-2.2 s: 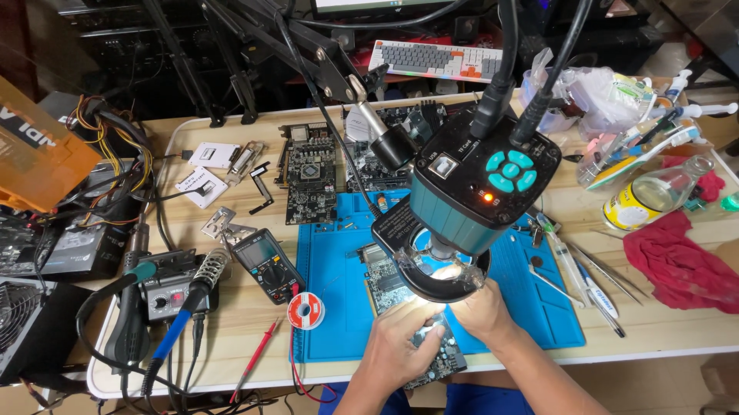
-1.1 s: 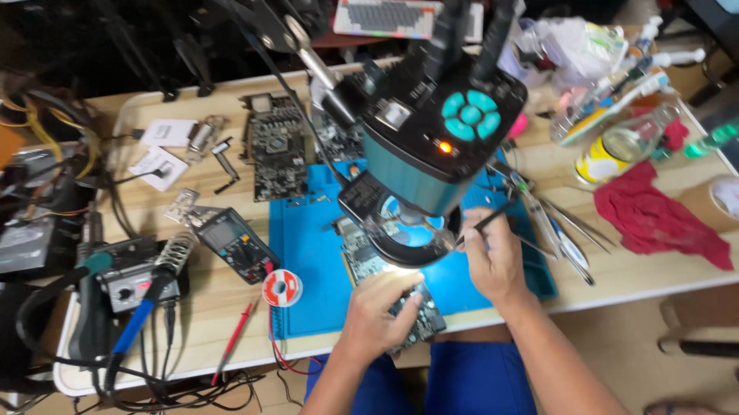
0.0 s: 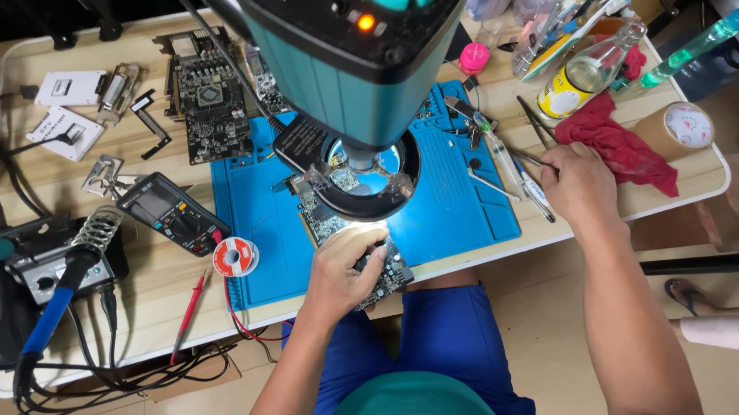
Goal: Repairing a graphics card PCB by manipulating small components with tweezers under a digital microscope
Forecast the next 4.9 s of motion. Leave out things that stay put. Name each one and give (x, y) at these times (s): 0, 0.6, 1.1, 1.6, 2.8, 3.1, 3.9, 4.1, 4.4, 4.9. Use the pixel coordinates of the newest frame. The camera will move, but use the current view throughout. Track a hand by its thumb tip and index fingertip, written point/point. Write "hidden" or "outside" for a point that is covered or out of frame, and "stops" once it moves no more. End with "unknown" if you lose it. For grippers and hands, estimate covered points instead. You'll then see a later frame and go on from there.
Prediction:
silver tweezers: (536, 161) (402, 208) (379, 212) hidden (396, 230) (406, 242) (407, 187) hidden hidden hidden
left hand: (383, 246)/(388, 235) (358, 233)/(358, 226) (363, 237)/(373, 232) (336, 226)/(340, 218) (377, 245)/(378, 251) (356, 249)/(361, 262) (364, 260)/(370, 273) (379, 256)/(373, 268) (337, 231)/(333, 232) (334, 235)/(334, 235)
right hand: (549, 169)/(547, 161) (448, 199)/(443, 182) (408, 217)/(411, 202) (395, 195)/(397, 180) (418, 229)/(417, 213) (442, 220)/(442, 203) (408, 185)/(410, 178) (385, 181)/(387, 171) (390, 191)/(386, 177) (386, 184)/(376, 158)

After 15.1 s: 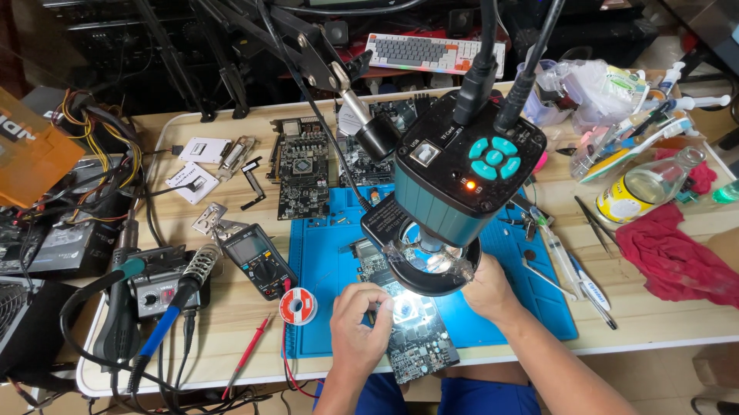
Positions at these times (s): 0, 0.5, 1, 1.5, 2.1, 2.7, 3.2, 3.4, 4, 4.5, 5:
silver tweezers: hidden hidden hidden hidden hidden hidden hidden hidden hidden (493, 413) outside
left hand: (390, 303)/(390, 304) (390, 303)/(390, 305) (390, 303)/(390, 305) (390, 303)/(390, 305) (390, 303)/(390, 305) (390, 302)/(390, 304) (390, 302)/(390, 305) (389, 303)/(390, 302) (451, 364)/(451, 346) (470, 414)/outside outside
right hand: (448, 263)/(435, 247) (447, 262)/(435, 245) (448, 262)/(437, 245) (448, 263)/(436, 250) (448, 263)/(434, 249) (448, 263)/(436, 247) (447, 263)/(435, 248) (449, 262)/(441, 243) (470, 368)/(455, 353) (553, 337)/(551, 328) (694, 264)/(689, 259)

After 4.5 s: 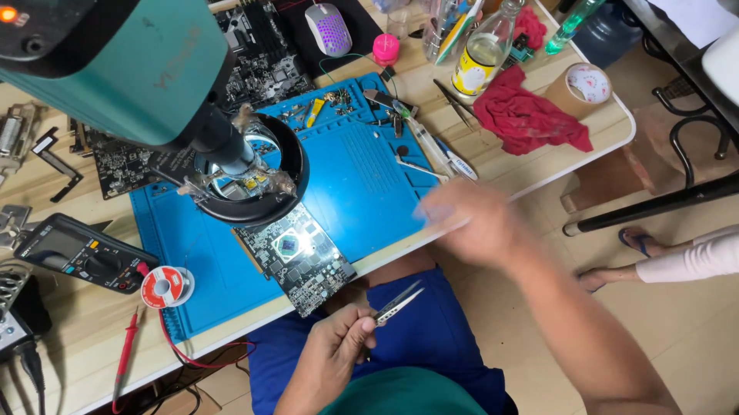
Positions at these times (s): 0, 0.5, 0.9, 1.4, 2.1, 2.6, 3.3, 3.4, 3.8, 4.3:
silver tweezers: (393, 309) (376, 319) (373, 314) (393, 299) (400, 333) (379, 355) (388, 352) stops
red cloth: (525, 118) (515, 112) (617, 70) (515, 246) (411, 323) (463, 320) (414, 338) (433, 307) (400, 349) (407, 340)
left hand: (370, 319)/(381, 330) (373, 331)/(379, 326) (372, 320)/(375, 313) (396, 301)/(394, 302) (397, 349)/(390, 346) (378, 371)/(374, 367) (391, 362)/(398, 356) (385, 370)/(391, 364) (395, 375)/(386, 368) (397, 369)/(396, 370)
right hand: (426, 222)/(421, 215) (535, 117)/(532, 114) (660, 78)/(688, 56) (572, 257)/(542, 205) (408, 312)/(397, 306) (480, 294)/(475, 291) (413, 324)/(415, 334) (453, 282)/(474, 286) (405, 344)/(406, 339) (409, 327)/(406, 329)

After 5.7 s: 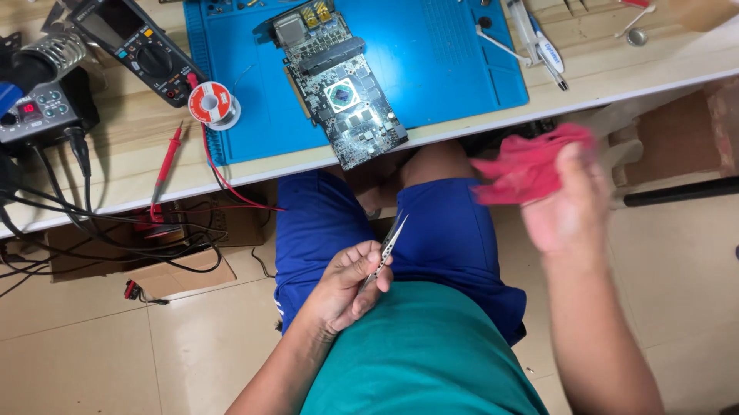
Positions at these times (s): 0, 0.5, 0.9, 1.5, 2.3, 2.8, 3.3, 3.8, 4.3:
graphics card PCB: (339, 88) (339, 88) (339, 88) (339, 88) (339, 88) (339, 88) (339, 88) (344, 99) (343, 108)
silver tweezers: (387, 249) (392, 229) (418, 236) (422, 241) (398, 217) (410, 208) (424, 181) (428, 48) (425, 48)
red cloth: (529, 167) (717, 6) (435, 232) (452, 197) outside outside stops
left hand: (378, 253)/(386, 264) (384, 233)/(395, 239) (410, 228)/(420, 240) (417, 234)/(425, 248) (388, 215)/(409, 226) (407, 203)/(408, 194) (399, 195)/(395, 189) (334, 100)/(314, 76) (354, 117)/(297, 62)
right hand: (572, 149)/(555, 133) (730, 50)/(704, 5) (440, 219)/(436, 209) (462, 188)/(460, 188) outside (418, 240)/(425, 208) (419, 180)/(411, 169) (402, 59)/(404, 58) (402, 60)/(416, 63)

